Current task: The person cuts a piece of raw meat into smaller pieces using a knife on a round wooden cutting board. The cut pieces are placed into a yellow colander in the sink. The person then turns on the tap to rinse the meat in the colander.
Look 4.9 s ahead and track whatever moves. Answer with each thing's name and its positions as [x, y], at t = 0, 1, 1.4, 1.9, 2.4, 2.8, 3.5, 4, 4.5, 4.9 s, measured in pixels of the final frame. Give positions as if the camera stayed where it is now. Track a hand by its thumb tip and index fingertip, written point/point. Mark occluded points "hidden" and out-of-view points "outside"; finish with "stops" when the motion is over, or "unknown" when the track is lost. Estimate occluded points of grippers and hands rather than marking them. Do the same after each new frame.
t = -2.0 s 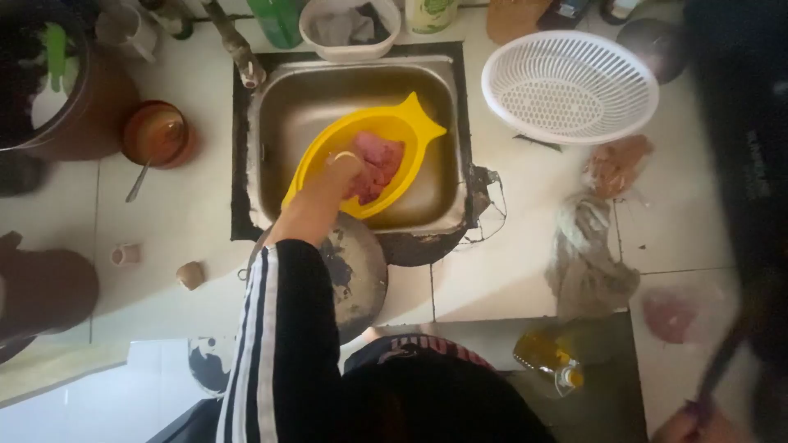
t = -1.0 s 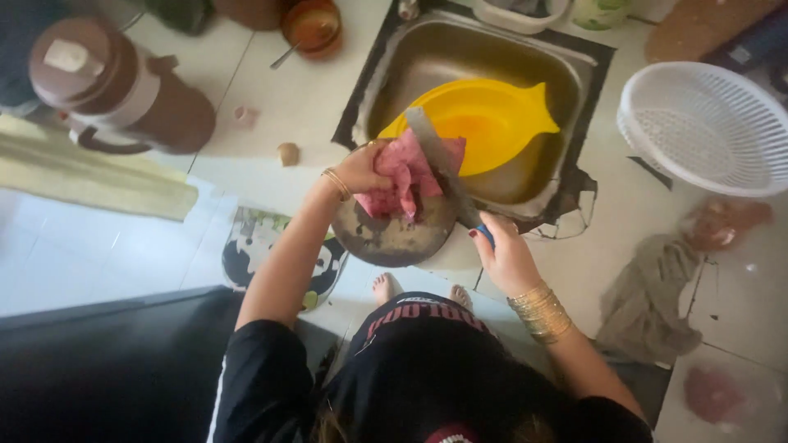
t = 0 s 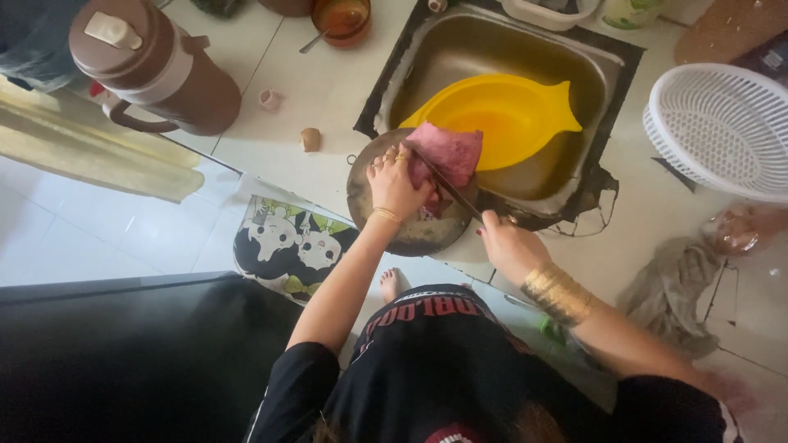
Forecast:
kitchen knife with blue handle: [453, 192] [446, 193] [450, 197] [448, 196] [450, 181] [465, 196] [416, 158] [491, 149] [457, 175] [450, 179]
piece of raw red meat: [436, 165] [439, 165] [437, 167] [432, 169] [435, 168] [435, 164] [418, 199] [420, 166] [411, 188] [407, 192]
thick slab of raw pink meat: hidden hidden hidden hidden hidden hidden [452, 141] [470, 142] [496, 133] [496, 133]
left hand: [432, 188]/[409, 145] [422, 191]/[411, 162] [420, 194]/[407, 164] [414, 198]/[398, 164] [414, 196]/[416, 174] [404, 190]/[415, 170] [396, 196]/[413, 182] [428, 159]/[410, 150] [420, 174]/[400, 148] [425, 173]/[420, 166]
right hand: [480, 234]/[485, 220] [466, 227]/[467, 218] [472, 231]/[474, 221] [469, 229]/[475, 223] [474, 206]/[477, 202] [489, 223]/[494, 217] [459, 196]/[460, 192] [509, 194]/[521, 187] [489, 230]/[480, 194] [483, 234]/[458, 193]

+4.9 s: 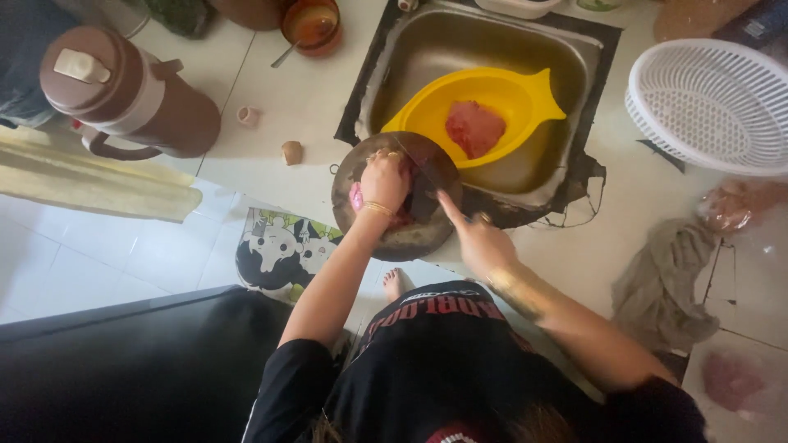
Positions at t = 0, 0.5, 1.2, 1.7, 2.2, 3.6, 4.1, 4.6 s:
kitchen knife with blue handle: [427, 180] [415, 167] [440, 189] [394, 168] [393, 172] [413, 197] [417, 202] [425, 200]
piece of raw red meat: [392, 194] [391, 198] [392, 193] [390, 198] [389, 202] [390, 201] [387, 199] [373, 187]
left hand: [408, 173]/[402, 167] [408, 177]/[402, 169] [401, 181]/[389, 165] [394, 181]/[387, 165] [393, 188]/[389, 174] [390, 189]/[385, 175] [392, 202]/[379, 176] [383, 186]/[366, 159]
right hand: [465, 232]/[437, 193] [451, 219]/[427, 180] [473, 243]/[452, 203] [438, 219]/[408, 180] [444, 225]/[411, 189] [455, 248]/[422, 207] [456, 246]/[427, 211] [456, 239]/[436, 200]

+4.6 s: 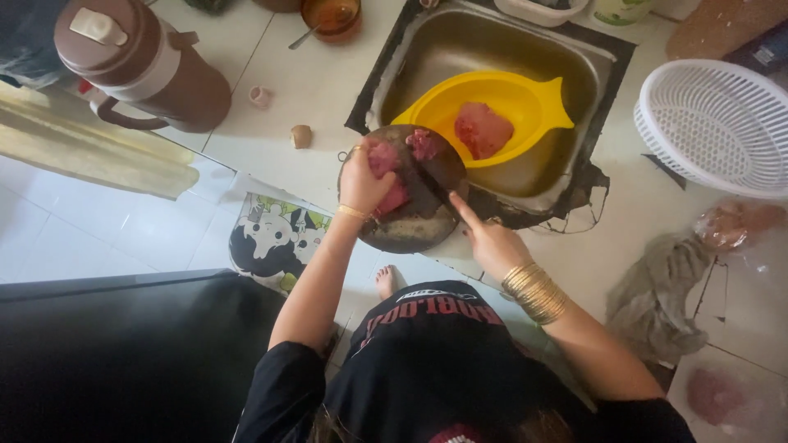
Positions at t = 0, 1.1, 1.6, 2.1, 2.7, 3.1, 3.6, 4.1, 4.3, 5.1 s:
kitchen knife with blue handle: [440, 192] [408, 171] [405, 167] [428, 190] [429, 196] [419, 187] [427, 191] [384, 163] [428, 211] [398, 181]
piece of raw red meat: [387, 177] [400, 195] [399, 191] [396, 189] [399, 193] [397, 194] stops
left hand: [396, 177]/[382, 148] [407, 195]/[398, 174] [410, 190]/[400, 164] [400, 181]/[383, 159] [399, 186]/[393, 169] [395, 185]/[385, 168] [401, 188]/[385, 162] [395, 193]/[387, 176] [398, 194]/[387, 177] [399, 203]/[389, 181]
right hand: [467, 234]/[451, 194] [433, 220]/[415, 180] [436, 219]/[419, 181] [463, 240]/[446, 200] [456, 239]/[434, 199] [452, 234]/[430, 194] [458, 242]/[439, 204] [416, 217]/[397, 177] [456, 253]/[436, 213] [431, 231]/[413, 194]

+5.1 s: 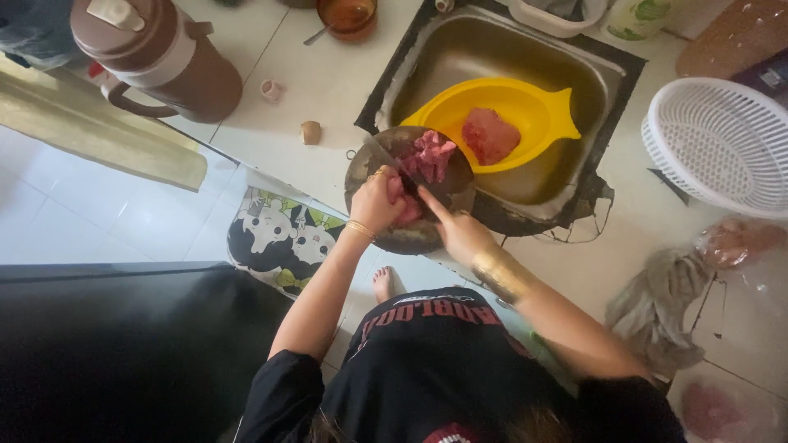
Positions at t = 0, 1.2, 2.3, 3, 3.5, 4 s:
kitchen knife with blue handle: [408, 180] [432, 187] [380, 167] [431, 196] [425, 204] [423, 208]
piece of raw red meat: [401, 198] [395, 185] [385, 194] [372, 173] [393, 189] [392, 190]
left hand: [405, 202]/[396, 180] [393, 191]/[380, 165] [389, 200]/[379, 180] [384, 186]/[370, 165] [399, 196]/[387, 172] [394, 194]/[384, 175]
right hand: [438, 231]/[422, 193] [451, 235]/[438, 193] [411, 222]/[394, 185] [456, 241]/[442, 202] [458, 259]/[440, 219] [454, 255]/[436, 216]

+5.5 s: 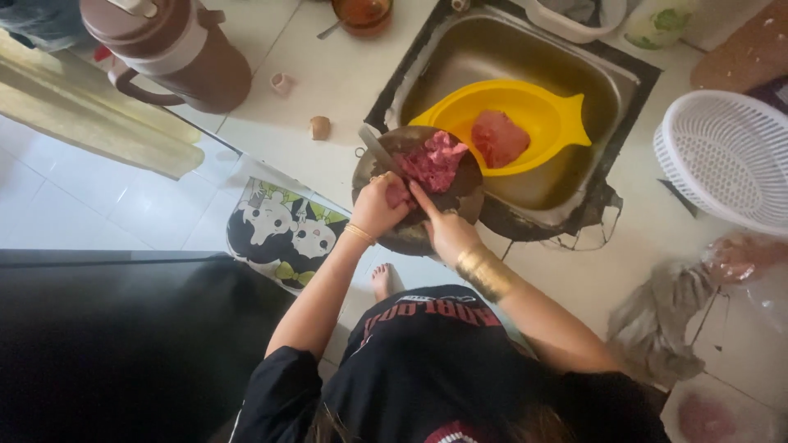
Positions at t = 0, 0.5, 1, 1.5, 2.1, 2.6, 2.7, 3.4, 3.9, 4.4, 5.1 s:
kitchen knife with blue handle: [396, 170] [433, 201] [417, 193] [427, 183] [389, 164] [394, 169] [416, 201] [423, 210] [406, 184] [403, 173] [413, 216]
piece of raw red meat: [396, 194] [396, 183] [395, 187] [393, 183] [386, 186] [397, 195] [381, 185] [390, 191] [395, 188] [389, 185] [380, 192]
left hand: [412, 205]/[405, 190] [405, 193]/[391, 170] [405, 195]/[395, 180] [409, 193]/[393, 168] [396, 196]/[388, 179] [403, 209]/[397, 193] [392, 198]/[384, 180] [401, 200]/[389, 187] [399, 193]/[390, 175] [394, 192]/[387, 184] [379, 203]/[377, 184]
right hand: [428, 229]/[414, 185] [469, 259]/[452, 216] [443, 247]/[430, 203] [443, 234]/[430, 191] [412, 225]/[400, 182] [417, 226]/[407, 183] [436, 240]/[423, 198] [458, 260]/[441, 222] [431, 234]/[416, 194] [429, 224]/[414, 180] [442, 267]/[427, 226]

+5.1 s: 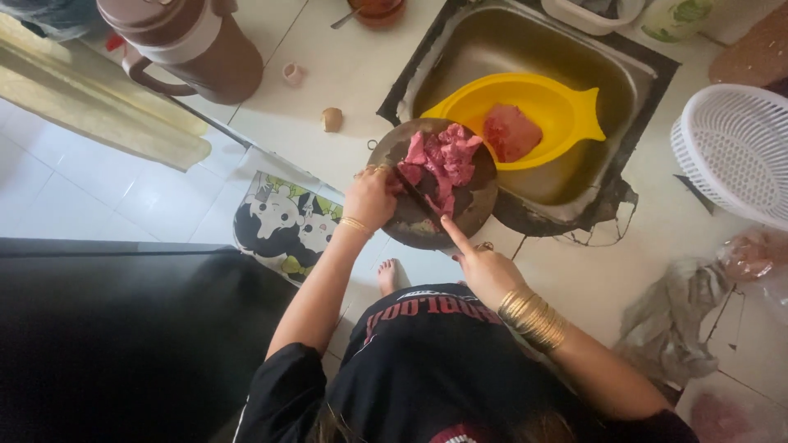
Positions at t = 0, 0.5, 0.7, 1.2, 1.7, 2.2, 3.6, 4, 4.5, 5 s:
kitchen knife with blue handle: [428, 209] [424, 203] [411, 181] [435, 207] [435, 197] [398, 169] [561, 113] [555, 134] [620, 219] [616, 233]
piece of raw red meat: [393, 186] [393, 179] [400, 187] [399, 188] [396, 180] [397, 186] [496, 138] [504, 150] stops
thick slab of raw pink meat: [512, 133] [512, 133] [512, 133] [512, 133] [512, 133] [512, 133] [512, 133] [512, 133] [512, 133] [543, 127]
left hand: [391, 197]/[389, 178] [400, 185]/[393, 177] [408, 198]/[403, 186] [405, 203]/[397, 182] [404, 191]/[394, 173] [400, 194]/[394, 188] [498, 179]/[480, 166] [477, 197]/[474, 187] [517, 126]/[517, 113] [554, 133]/[559, 127]
right hand: [457, 261]/[443, 220] [444, 249]/[434, 206] [435, 234]/[425, 191] [461, 254]/[446, 211] [454, 248]/[443, 204] [422, 225]/[412, 182] [563, 164]/[565, 129] [567, 183]/[569, 154] [614, 272]/[624, 249] [613, 283]/[622, 257]

